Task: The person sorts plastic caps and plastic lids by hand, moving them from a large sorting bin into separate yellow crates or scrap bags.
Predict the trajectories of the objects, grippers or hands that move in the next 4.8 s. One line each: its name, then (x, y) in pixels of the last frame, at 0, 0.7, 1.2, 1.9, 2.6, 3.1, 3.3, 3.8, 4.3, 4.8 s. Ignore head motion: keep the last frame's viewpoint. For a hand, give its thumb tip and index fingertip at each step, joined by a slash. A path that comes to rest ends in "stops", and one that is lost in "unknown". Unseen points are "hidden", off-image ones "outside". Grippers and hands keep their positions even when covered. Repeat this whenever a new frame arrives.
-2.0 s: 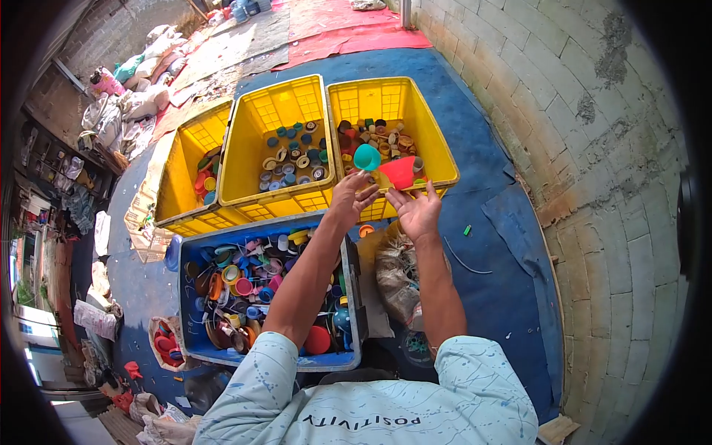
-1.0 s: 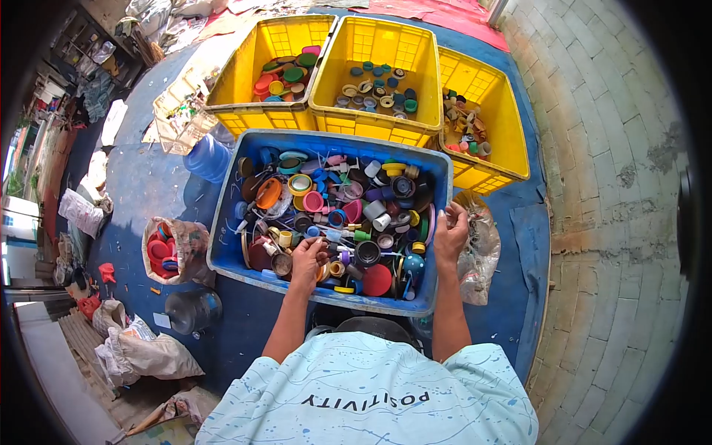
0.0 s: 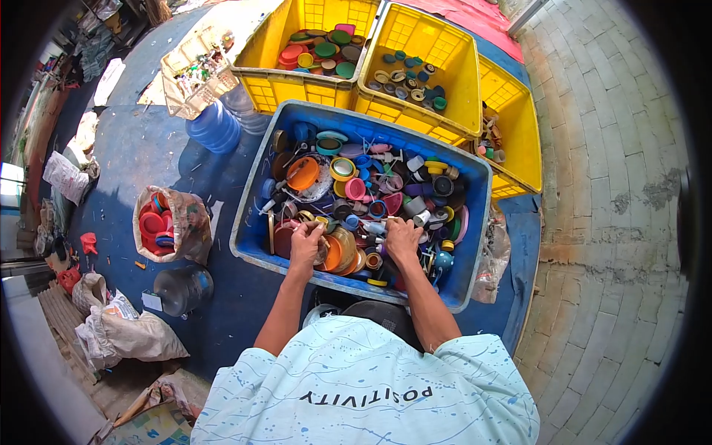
green pump dispenser: (392, 222) (460, 249) (470, 249) (445, 238) (207, 312) (158, 223) (145, 157) (203, 113) (177, 66) (178, 39)
black and white pump dispenser: hidden hidden (385, 237) (378, 284) (186, 341) (151, 262) (135, 200) (162, 118) (165, 77) (167, 47)
left hand: (321, 225)/(322, 224) (378, 239)/(382, 229) (380, 247)/(383, 239) (381, 303)/(389, 279) (200, 351)/(198, 344) (157, 273)/(156, 269) (140, 208)/(139, 206) (163, 122)/(165, 121) (165, 79)/(167, 79) (168, 50)/(169, 50)
right hand: (391, 234)/(390, 227) (458, 271)/(461, 246) (465, 264)/(462, 257) (445, 260)/(442, 252) (217, 327)/(214, 320) (165, 233)/(166, 231) (150, 172)/(150, 170) (197, 123)/(198, 124) (174, 73)/(174, 76) (178, 42)/(179, 47)

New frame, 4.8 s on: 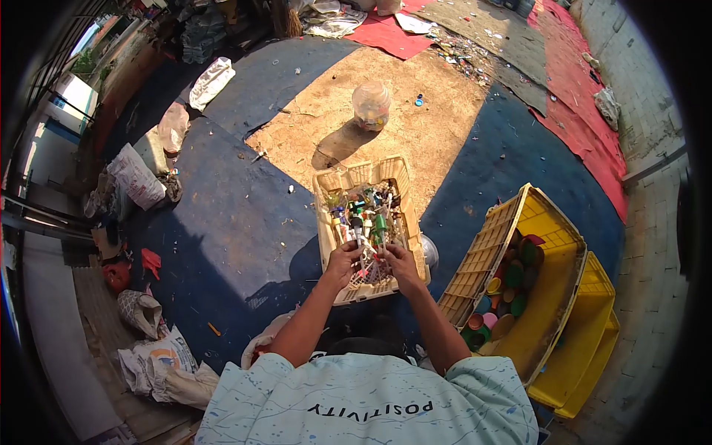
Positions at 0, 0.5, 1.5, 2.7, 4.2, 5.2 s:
large dirty blue lid: hidden hidden hidden hidden (449, 421) outside
left hand: (363, 247)/(362, 244) (357, 308)/(357, 315) (402, 433)/(392, 435) outside outside outside
right hand: (384, 249)/(380, 249) (396, 306)/(400, 300) unknown

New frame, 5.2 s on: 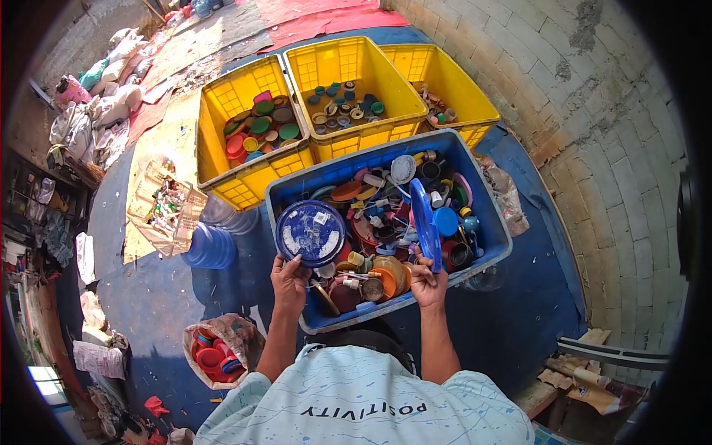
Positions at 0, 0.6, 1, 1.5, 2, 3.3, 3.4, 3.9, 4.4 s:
dark blue lid with white label: (309, 233) (295, 240) (245, 255) (198, 249) (220, 185) (243, 158) stops
large dirty blue lid: (425, 225) (406, 219) (354, 217) (286, 222) (278, 163) (277, 141) stops
left hand: (296, 257)/(290, 250) (292, 283)/(279, 275) (219, 302)/(212, 297) (156, 283)/(154, 280) (184, 186)/(183, 185) (187, 180)/(195, 180) (185, 201)/(193, 200) (198, 258)/(202, 260) (264, 248)/(269, 245)
right hand: (434, 256)/(420, 248) (412, 268)/(404, 257) (333, 278)/(324, 266) (230, 274)/(227, 265) (241, 171)/(244, 172) (218, 179)/(223, 179) (214, 202)/(220, 202) (224, 267)/(231, 264) (320, 295)/(321, 288)

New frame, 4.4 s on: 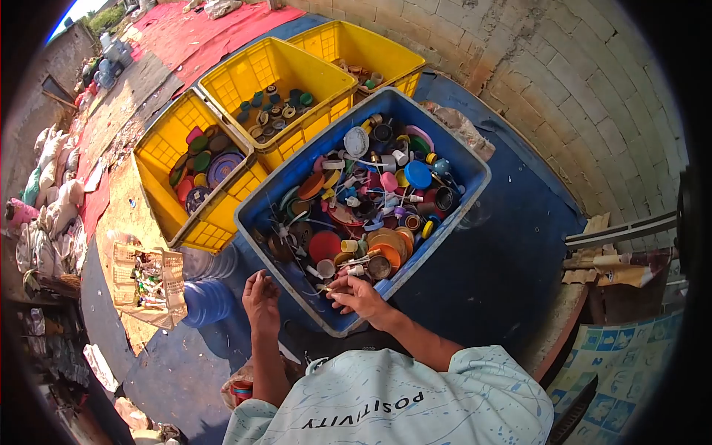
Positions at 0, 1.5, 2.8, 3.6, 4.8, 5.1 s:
gold round lid: (385, 240) (377, 241) (455, 189) (445, 194) (376, 218) (336, 267)
orange round lid: (385, 254) (385, 254) (389, 255) (385, 256) (312, 260) (264, 308)
left hand: (258, 274)/(261, 270) (338, 268)/(338, 268) (376, 252)/(382, 242) (378, 250)/(377, 242) (315, 272)/(310, 281) (270, 321)/(268, 321)
right hand: (335, 295)/(331, 288) (387, 240)/(387, 231) (476, 193)/(475, 191) (466, 193)/(466, 192) (403, 222)/(403, 216) (358, 278)/(362, 269)

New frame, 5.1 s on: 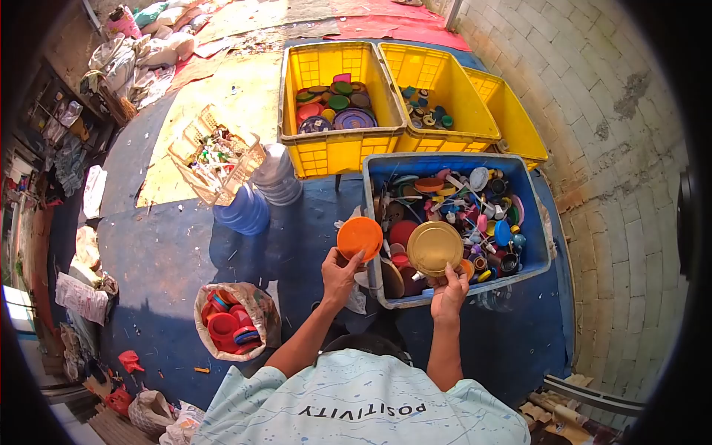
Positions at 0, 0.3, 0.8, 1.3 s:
gold round lid: (435, 248) (334, 226) (261, 192) (298, 124)
orange round lid: (359, 239) (258, 247) (211, 230) (254, 120)
left hand: (361, 251)/(354, 251) (263, 258)/(265, 258) (218, 242)/(223, 242) (254, 132)/(257, 137)
right hand: (450, 265)/(453, 262) (357, 242)/(360, 235) (279, 195)/(281, 192) (307, 135)/(313, 132)

